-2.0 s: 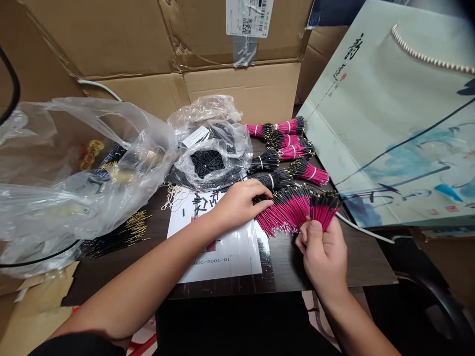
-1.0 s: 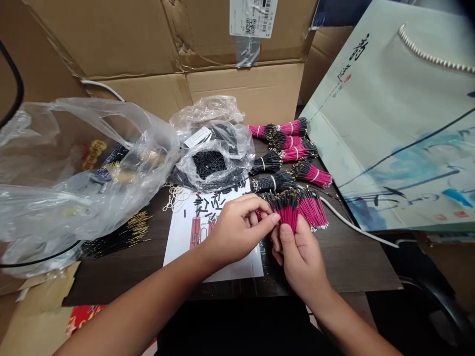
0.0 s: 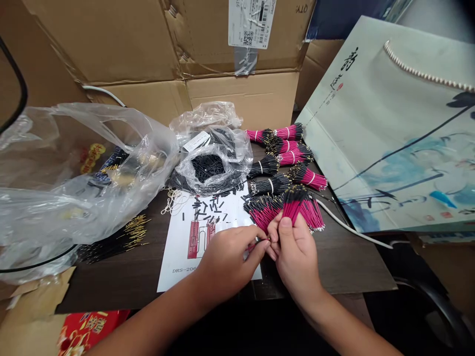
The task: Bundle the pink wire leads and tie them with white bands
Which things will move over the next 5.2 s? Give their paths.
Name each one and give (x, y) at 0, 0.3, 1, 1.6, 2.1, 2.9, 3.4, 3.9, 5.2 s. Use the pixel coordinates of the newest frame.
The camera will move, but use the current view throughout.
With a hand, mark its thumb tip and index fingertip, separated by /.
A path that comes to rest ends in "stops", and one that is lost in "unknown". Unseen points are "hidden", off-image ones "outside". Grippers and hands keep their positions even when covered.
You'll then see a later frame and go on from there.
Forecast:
small handful of pink wire leads: (292, 209) (292, 207) (254, 219) (252, 223) (247, 221) (246, 221) (242, 220) (236, 219) (223, 224)
single pink wire lead: hidden hidden hidden hidden hidden hidden (269, 222) (261, 228) (257, 231)
left hand: (268, 245)/(267, 249) (248, 244)/(246, 250) (271, 226)/(277, 222) (261, 214)/(281, 230) (256, 211)/(275, 220) (255, 213)/(269, 213) (252, 213)/(264, 213) (245, 210)/(256, 217) (249, 219)/(242, 233)
right hand: (284, 217)/(277, 225) (287, 213)/(281, 220) (254, 234)/(248, 239) (262, 233)/(256, 251) (259, 239)/(265, 261) (263, 236)/(266, 261) (263, 238)/(261, 263) (263, 240)/(256, 250) (256, 240)/(261, 262)

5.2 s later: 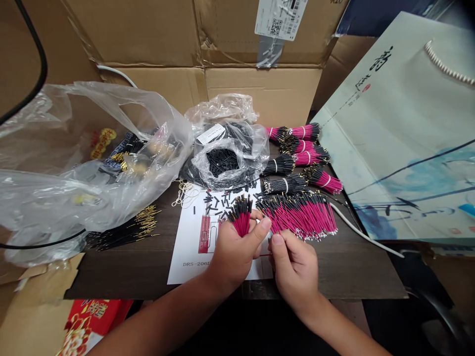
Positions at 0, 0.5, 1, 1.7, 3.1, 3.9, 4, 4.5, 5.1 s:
small handful of pink wire leads: (241, 221) (238, 219) (235, 218) (237, 218) (228, 235) (194, 258) (193, 259) (202, 255) (204, 253)
single pink wire lead: (270, 229) (268, 229) (266, 228) (268, 228) (247, 253) stops
left hand: (270, 218)/(260, 231) (266, 215)/(258, 223) (263, 215)/(256, 224) (266, 214)/(263, 219) (238, 238)/(242, 262) (205, 257)/(219, 267) (206, 256)/(216, 265) (213, 264)/(232, 272) (213, 259)/(204, 274)
right hand: (273, 240)/(278, 261) (273, 241)/(278, 264) (269, 243)/(275, 264) (271, 245)/(282, 268) (261, 259)/(250, 256) (223, 205)/(228, 210) (221, 205)/(226, 209) (212, 209)/(215, 205) (219, 192)/(211, 197)

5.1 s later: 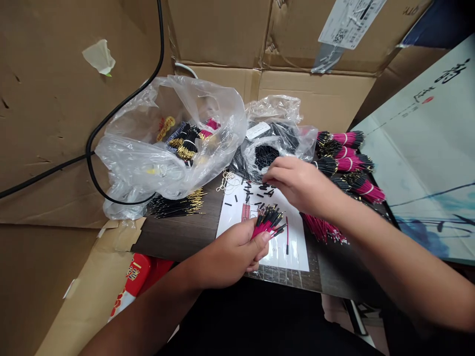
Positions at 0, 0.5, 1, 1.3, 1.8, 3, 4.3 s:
small handful of pink wire leads: (266, 226) (279, 235) (283, 241) (280, 237) (292, 246) (312, 219) (368, 224)
left hand: (278, 231)/(264, 244) (288, 236)/(272, 258) (296, 242)/(274, 261) (297, 239)/(275, 260) (305, 243)/(288, 264) (330, 223)/(334, 211) (354, 245)/(352, 217)
right hand: (274, 179)/(263, 183) (297, 213)/(264, 197) (300, 221)/(265, 193) (306, 231)/(279, 211) (294, 263)/(281, 218) (321, 250)/(315, 236) (363, 234)/(352, 237)

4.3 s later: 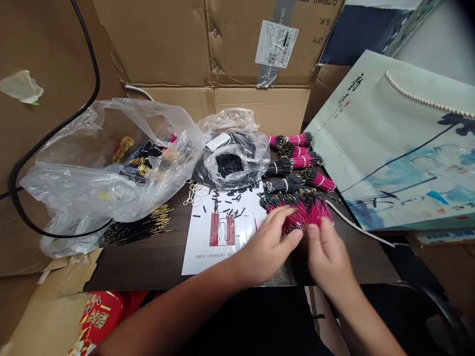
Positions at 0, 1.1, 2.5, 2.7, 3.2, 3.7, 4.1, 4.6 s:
large bunch of pink wire leads: (301, 212) (301, 212) (301, 212) (301, 212) (301, 212) (311, 211) (311, 209) (313, 205)
white rubber band: hidden hidden hidden hidden (194, 193) (247, 224) hidden hidden
left hand: (302, 235)/(301, 210) (273, 265)/(267, 213) (185, 205)/(194, 196) (190, 201)/(197, 197) (196, 195)/(195, 196) (240, 231)/(241, 235) (271, 234)/(266, 226) (303, 237)/(300, 212)
right hand: (314, 224)/(308, 228) (332, 211)/(336, 215) (326, 197)/(326, 203) (319, 199)/(319, 199) (332, 207)/(330, 203) (326, 212)/(343, 203) (310, 213)/(328, 200) (304, 213)/(322, 201)

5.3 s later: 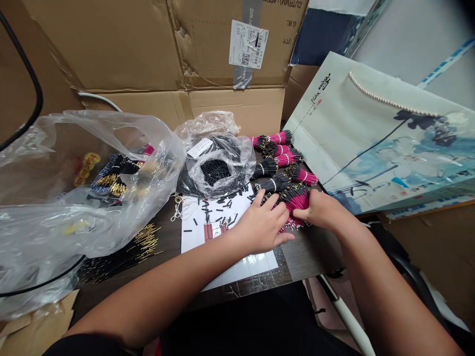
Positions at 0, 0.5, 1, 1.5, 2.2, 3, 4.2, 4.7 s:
large bunch of pink wire leads: (296, 200) (295, 200) (295, 198) (308, 198) (328, 194) (229, 215) hidden hidden
left hand: (296, 238)/(288, 212) (296, 239)/(289, 211) (294, 237)/(287, 210) (292, 237)/(287, 210) (293, 222)/(290, 200) (262, 214)/(255, 191) unknown
right hand: (293, 210)/(303, 203) (290, 211)/(298, 200) (290, 208)/(295, 205) (302, 206)/(305, 207) (311, 203)/(315, 201) (239, 222)/(233, 208) (228, 288)/(216, 222) (203, 285)/(179, 256)

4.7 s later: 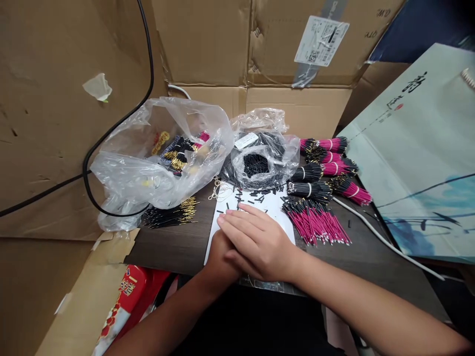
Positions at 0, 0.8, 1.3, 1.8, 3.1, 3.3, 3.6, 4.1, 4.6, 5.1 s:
large bunch of pink wire leads: hidden (217, 227) (226, 229) (237, 230) (235, 224) (234, 223) (236, 222) (236, 206) (239, 189) (239, 186)
white rubber band: hidden (268, 234) (262, 226) (269, 225) hidden hidden hidden hidden hidden hidden
right hand: (230, 255)/(217, 223) (277, 239)/(269, 235) (273, 225)/(272, 232) (277, 223)/(274, 230) (266, 237)/(245, 217) (266, 235)/(244, 215) (265, 233)/(245, 218) (261, 219)/(245, 205) (264, 209)/(253, 206) (265, 211)/(251, 196)

